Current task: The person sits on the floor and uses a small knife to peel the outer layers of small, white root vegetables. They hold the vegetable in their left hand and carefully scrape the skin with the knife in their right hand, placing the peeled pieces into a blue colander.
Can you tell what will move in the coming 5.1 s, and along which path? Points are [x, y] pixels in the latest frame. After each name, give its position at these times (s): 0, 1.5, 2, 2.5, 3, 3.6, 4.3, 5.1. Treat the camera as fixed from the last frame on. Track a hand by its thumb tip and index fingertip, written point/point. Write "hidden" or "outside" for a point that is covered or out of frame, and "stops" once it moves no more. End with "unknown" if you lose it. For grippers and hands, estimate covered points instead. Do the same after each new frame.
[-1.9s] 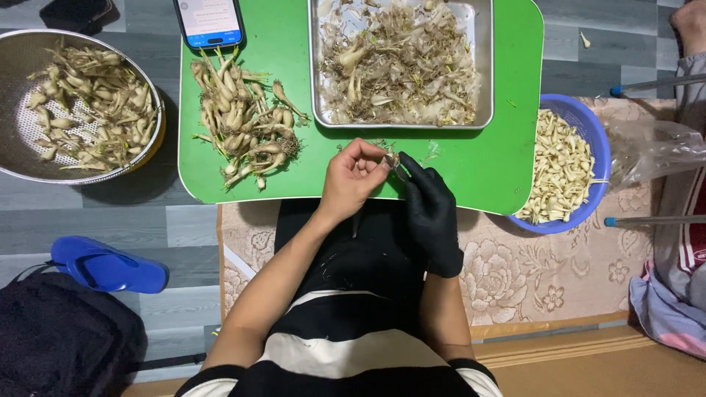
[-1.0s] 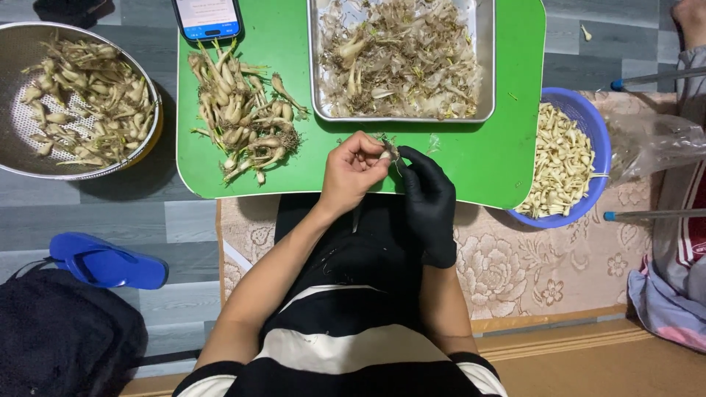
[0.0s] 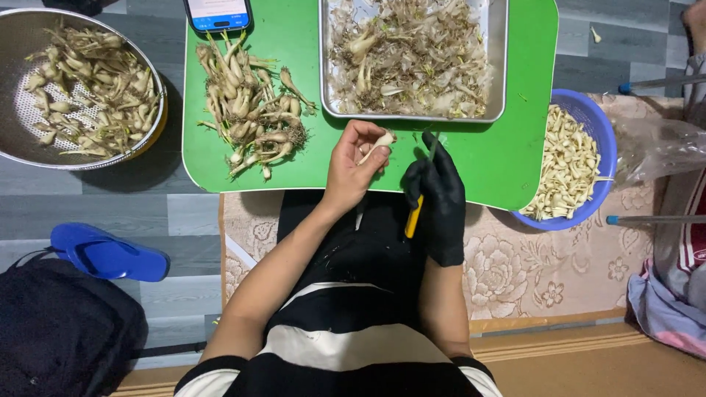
small knife with yellow handle: [424, 185] [401, 173] [404, 171] [406, 171] [400, 166] [405, 177] [402, 157] [429, 114]
small white bulb with stem: [382, 142] [392, 149] [391, 147] [391, 147] [390, 144] [387, 146] [390, 145] [422, 80]
left hand: [387, 146]/[381, 131] [391, 158]/[390, 140] [391, 153]/[388, 141] [390, 150]/[389, 137] [388, 156]/[388, 138] [388, 151]/[386, 137] [391, 151]/[386, 136] [427, 86]/[422, 64]
right hand: [427, 169]/[429, 140] [410, 182]/[410, 145] [413, 181]/[403, 155] [413, 177]/[407, 144] [404, 184]/[400, 156] [407, 176]/[404, 145] [405, 176]/[403, 150] [436, 89]/[443, 85]

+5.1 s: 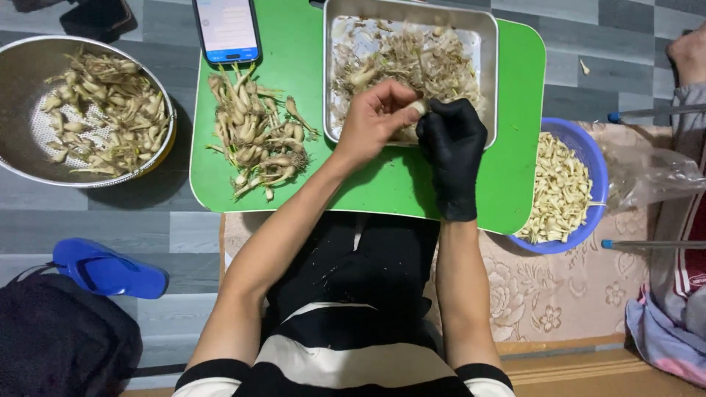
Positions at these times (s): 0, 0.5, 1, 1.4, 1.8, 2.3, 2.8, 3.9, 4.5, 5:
small knife with yellow handle: [423, 139] [439, 113] [414, 121] [414, 114] [415, 115] [440, 138] [450, 119] [427, 168] [400, 171] [402, 171]
small white bulb with stem: [416, 109] [412, 107] [407, 101] [403, 104] [403, 105] [407, 108] [410, 104] [393, 126] [377, 163] [376, 163]
left hand: [421, 114]/[416, 95] [417, 112]/[415, 92] [414, 110]/[412, 87] [412, 113]/[407, 94] [414, 114]/[405, 97] [419, 117]/[414, 96] [419, 112]/[413, 90] [399, 129]/[409, 130] [388, 165]/[389, 150] [392, 167]/[396, 156]
right hand: [429, 117]/[435, 113] [448, 103]/[433, 97] [420, 132]/[426, 95] [420, 131]/[423, 99] [417, 129]/[423, 106] [450, 102]/[451, 94] [458, 116]/[456, 91] [435, 163]/[434, 130] [408, 182]/[406, 148] [409, 183]/[411, 156]

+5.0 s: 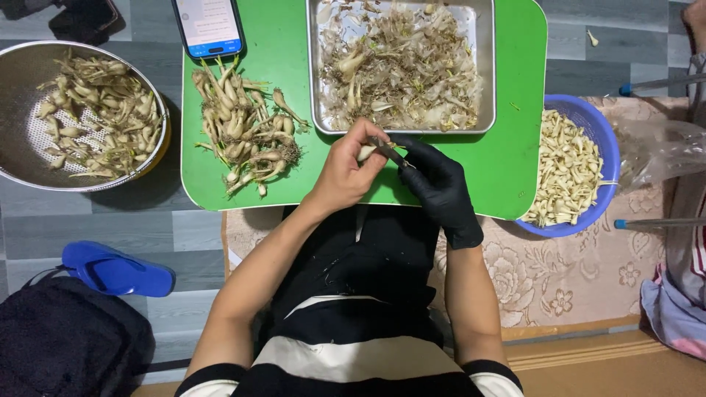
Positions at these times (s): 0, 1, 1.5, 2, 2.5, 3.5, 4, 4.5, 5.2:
small knife with yellow handle: [397, 158] [395, 144] [393, 129] [420, 140] [449, 152] [517, 207] [421, 156] [449, 131] [424, 132]
small white bulb with stem: [368, 151] [378, 149] [379, 144] [372, 151] [397, 162] hidden hidden hidden hidden
small white bulb with green sprout: [350, 64] [350, 64] [350, 64] [350, 64] [350, 64] [383, 74] [390, 113] [379, 122] [401, 139]
left hand: [385, 155]/[389, 143] [396, 149]/[393, 146] [394, 141]/[394, 137] [374, 140]/[377, 135] [411, 164]/[400, 153] [368, 83]/[376, 78] [388, 121]/[388, 111] [392, 128]/[378, 128] [401, 163]/[390, 123]
right hand: [405, 171]/[406, 142] [403, 157]/[414, 145] [400, 143]/[410, 138] [457, 105]/[460, 81] [429, 148]/[438, 128] [552, 161]/[547, 149] [401, 99]/[401, 99] [455, 102]/[425, 125] [409, 152]/[410, 151]

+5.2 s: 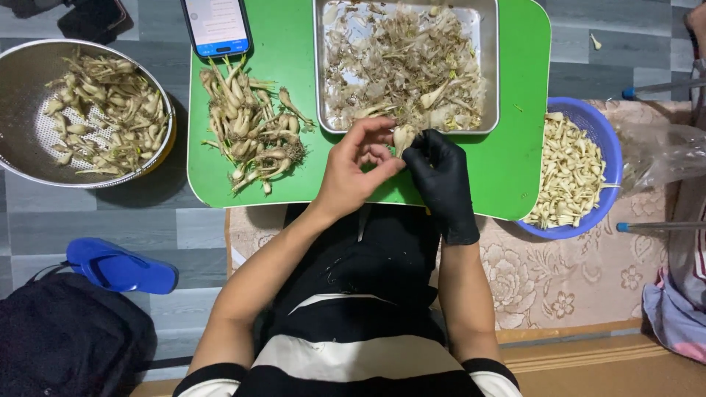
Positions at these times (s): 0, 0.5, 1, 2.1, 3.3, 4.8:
small knife with yellow handle: [426, 132] [410, 132] [412, 146] hidden [408, 199] [401, 177]
small white bulb with green sprout: [403, 139] [398, 146] [399, 147] [383, 137] [384, 165] [382, 163]
left hand: [402, 162]/[392, 122] [398, 160]/[394, 127] [400, 160]/[395, 136] [378, 132]/[386, 123] [377, 164]/[385, 145] [391, 172]/[385, 149]
right hand: [410, 151]/[411, 151] [407, 158]/[406, 152] [405, 165]/[404, 149] [439, 118]/[442, 128] [410, 197]/[405, 165] [413, 188]/[395, 162]

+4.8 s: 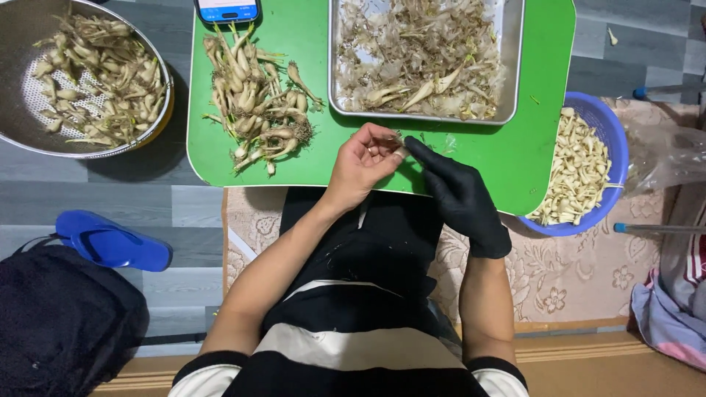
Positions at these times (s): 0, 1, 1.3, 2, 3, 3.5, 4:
small knife with yellow handle: [415, 165] [410, 142] [413, 143] hidden [411, 136] [404, 122] [402, 112]
small white bulb with green sprout: [397, 150] [392, 122] [389, 127] [414, 133] [386, 122] [384, 119] [387, 126]
left hand: [403, 159]/[399, 135] [401, 127]/[395, 106] [402, 129]/[392, 117] [413, 145]/[410, 139] [407, 127]/[390, 111] [403, 121]/[387, 110] [406, 129]/[390, 115]
right hand: [426, 178]/[411, 150] [419, 160]/[434, 114] [421, 162]/[433, 115] [422, 144]/[431, 61] [419, 152]/[424, 107] [413, 139]/[414, 109] [407, 126]/[416, 117]

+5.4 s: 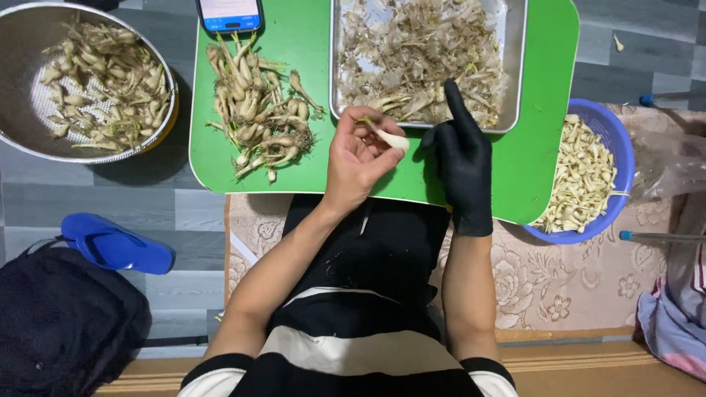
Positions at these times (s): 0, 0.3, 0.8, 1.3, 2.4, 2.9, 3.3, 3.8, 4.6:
small knife with yellow handle: hidden [431, 180] [430, 206] [417, 186] [402, 184] [397, 176] [394, 173] [395, 164] [435, 182]
small white bulb with green sprout: [392, 139] [394, 160] [397, 169] [387, 171] [378, 168] [377, 169] [377, 169] [381, 170] [395, 175]
left hand: [403, 152]/[378, 114] [397, 159]/[399, 170] [407, 177]/[404, 161] [405, 173]/[405, 164] [395, 169]/[394, 165] [395, 170]/[393, 170] [393, 170]/[390, 171] [397, 171]/[392, 170] [401, 181]/[403, 168]
right hand: [444, 129]/[453, 88] [435, 174]/[432, 138] [434, 190]/[429, 149] [427, 205]/[420, 178] [406, 200]/[408, 164] [401, 191]/[406, 166] [396, 184]/[404, 170] [399, 176]/[412, 174] [406, 183]/[416, 171]

